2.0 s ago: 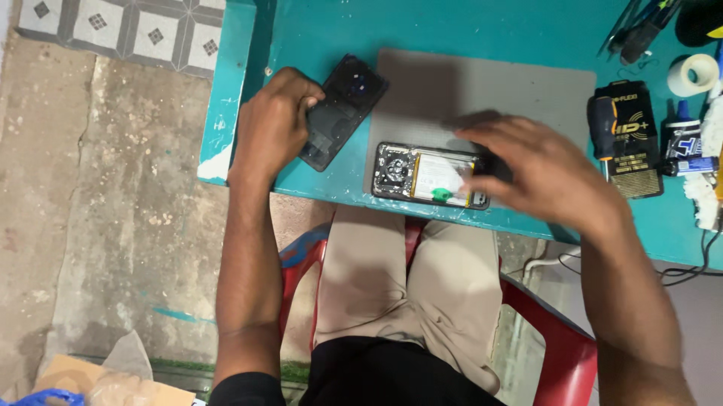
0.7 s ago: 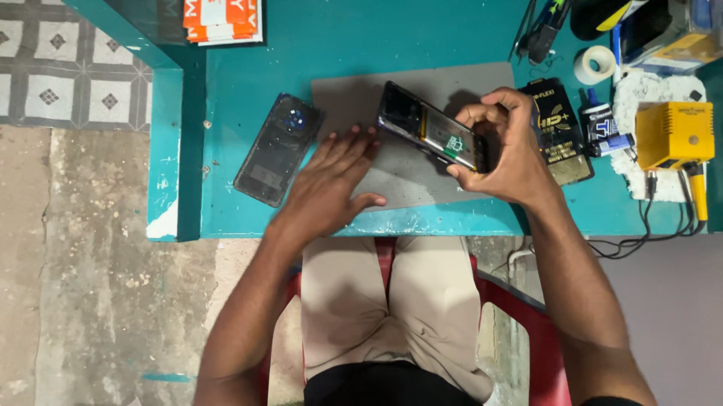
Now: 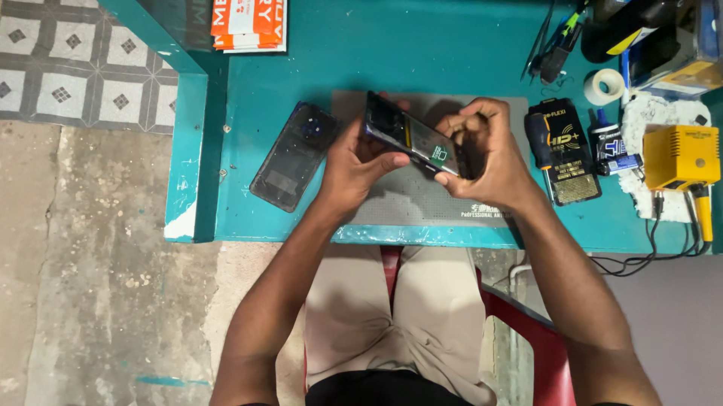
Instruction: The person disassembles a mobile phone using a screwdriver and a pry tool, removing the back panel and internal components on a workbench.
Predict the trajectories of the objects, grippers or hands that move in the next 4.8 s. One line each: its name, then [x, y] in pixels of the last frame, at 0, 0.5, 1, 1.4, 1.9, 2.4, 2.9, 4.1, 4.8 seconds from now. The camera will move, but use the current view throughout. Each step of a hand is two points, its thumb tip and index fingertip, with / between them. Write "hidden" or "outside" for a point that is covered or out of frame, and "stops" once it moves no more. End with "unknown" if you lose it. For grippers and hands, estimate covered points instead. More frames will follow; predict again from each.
opened phone body with exposed battery: [416, 138] [406, 150] [395, 140] [400, 142] [417, 153] [423, 149] [409, 158] [403, 151] [392, 162]
dark blue phone rim frame: [416, 140] [405, 151] [392, 142] [397, 144] [416, 156] [423, 148] [408, 159] [406, 151] [398, 162]
left hand: [405, 157]/[388, 101] [400, 150]/[383, 111] [414, 156]/[377, 95] [421, 169]/[366, 102] [426, 174]/[388, 116] [418, 168]/[365, 110] [391, 149]/[381, 111] [395, 152]/[370, 104] [384, 188]/[370, 103]
right hand: [437, 179]/[464, 111] [419, 136]/[417, 119] [406, 136]/[407, 118] [427, 148]/[428, 132] [438, 180]/[441, 147] [466, 172]/[481, 155] [449, 200]/[458, 181] [462, 199]/[461, 181] [434, 227]/[440, 154]

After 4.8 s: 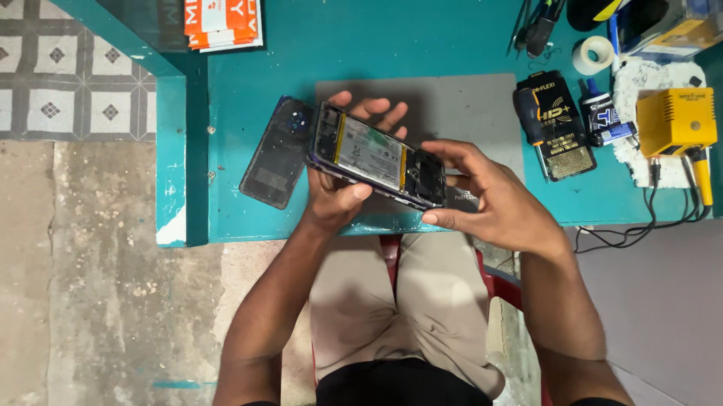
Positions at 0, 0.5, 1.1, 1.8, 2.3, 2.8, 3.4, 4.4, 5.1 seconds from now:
opened phone body with exposed battery: [376, 157] [380, 150] [395, 150] [340, 126] [251, 108] [260, 113] [336, 125] [425, 158] [428, 159]
dark blue phone rim frame: [376, 159] [379, 153] [397, 152] [424, 100] [365, 122] [321, 145] [276, 170] stops
left hand: [368, 186]/[348, 97] [369, 183]/[350, 85] [388, 189]/[353, 107] [342, 168]/[285, 95] [255, 163]/[171, 90] [278, 167]/[182, 93] [351, 172]/[276, 116] [394, 201]/[380, 126] [392, 192]/[379, 131]
right hand: [425, 221]/[428, 144] [424, 212]/[434, 135] [436, 193]/[441, 121] [494, 133]/[444, 133] [404, 129]/[392, 116] [329, 165]/[323, 135] [428, 111]/[400, 127] [411, 138]/[401, 131] [446, 202]/[455, 118]

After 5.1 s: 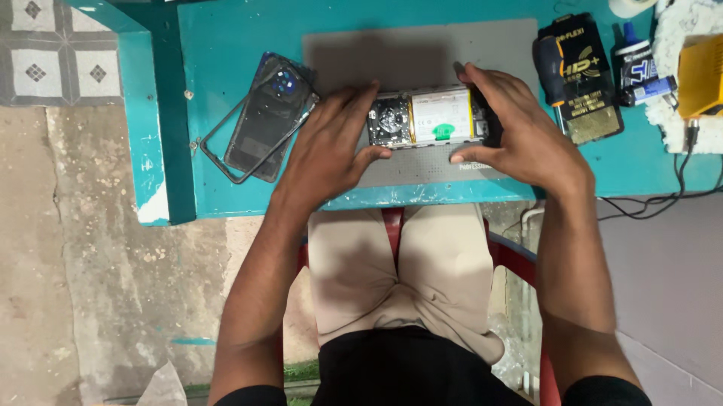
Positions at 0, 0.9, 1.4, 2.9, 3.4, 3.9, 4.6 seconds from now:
screwdriver with dark blue and orange handle: [550, 72] [550, 72] [550, 72] [469, 132] [450, 136] [434, 125] [444, 128]
left hand: [391, 156]/[373, 83] [385, 167]/[369, 92] [385, 168]/[358, 88] [389, 163]/[386, 120] [389, 159]/[384, 120] [391, 156]/[384, 121] [391, 156]/[381, 113]
right hand: [453, 166]/[468, 63] [450, 159]/[472, 76] [547, 104]/[565, 87] [445, 145]/[508, 116] [434, 143]/[480, 114] [433, 141]/[439, 99] [426, 149]/[456, 108]

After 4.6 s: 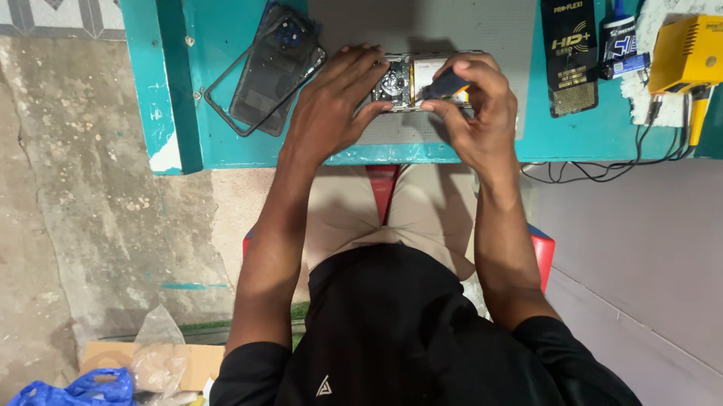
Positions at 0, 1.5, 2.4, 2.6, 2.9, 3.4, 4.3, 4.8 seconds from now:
opened phone body with exposed battery: [430, 81] [430, 81] [425, 80] [424, 79] [425, 80] [427, 77] [436, 59] [434, 63]
screwdriver with dark blue and orange handle: [447, 82] [446, 67] [447, 57] [441, 57] [443, 57] [444, 68] stops
left hand: [391, 108]/[383, 63] [384, 74]/[396, 46] [387, 77]/[377, 71] [378, 62]/[379, 62] [360, 69]/[366, 72] [351, 71]/[359, 74] [401, 108]/[384, 47] [400, 111]/[381, 52]
right hand: [425, 103]/[460, 63] [419, 95]/[460, 40] [416, 89]/[463, 33] [418, 88]/[456, 33] [412, 84]/[457, 25] [420, 92]/[457, 47] [419, 99]/[447, 49] [418, 93]/[454, 43]

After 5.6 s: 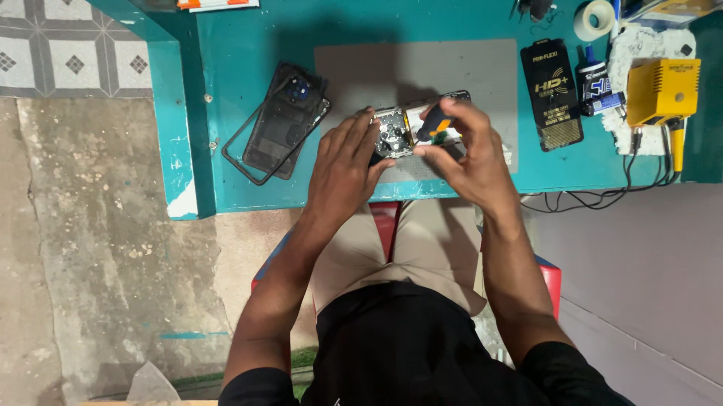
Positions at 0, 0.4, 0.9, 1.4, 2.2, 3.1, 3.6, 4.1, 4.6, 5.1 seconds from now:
screwdriver with dark blue and orange handle: [436, 122] [439, 125] [458, 102] [422, 82] [405, 84] [393, 98] [381, 106] [384, 102] [392, 88] [387, 76]
left hand: [392, 167]/[375, 122] [393, 167]/[376, 122] [393, 167]/[375, 121] [392, 164]/[377, 131] stops
right hand: [422, 148]/[445, 104] [421, 149]/[447, 107] [430, 127]/[480, 81] [400, 103]/[438, 57] [390, 106]/[416, 65] [391, 109]/[401, 78] [368, 130]/[385, 85] [377, 118]/[389, 75] [378, 114]/[388, 67] [382, 103]/[393, 54]

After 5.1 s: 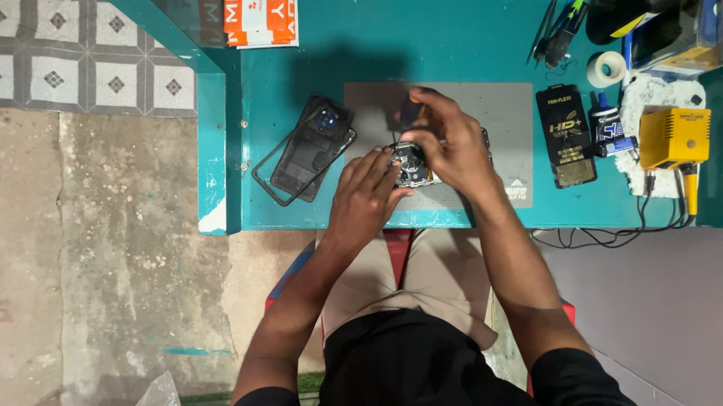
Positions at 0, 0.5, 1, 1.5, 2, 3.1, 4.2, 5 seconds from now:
screwdriver with dark blue and orange handle: [411, 112] [411, 121] [417, 115] [416, 111] [415, 114] [420, 112] [460, 92] [455, 108]
left hand: [409, 193]/[395, 162] [409, 194]/[395, 163] [411, 195]/[396, 164] [406, 190]/[394, 165] [387, 180]/[394, 164] [404, 188]/[394, 164] [407, 190]/[392, 162] [406, 184]/[396, 153]
right hand: [405, 136]/[419, 92] [405, 146]/[415, 103] [402, 139]/[421, 93] [407, 143]/[426, 95] [400, 140]/[426, 97] [407, 135]/[427, 90] [436, 120]/[482, 72] [431, 128]/[476, 83]

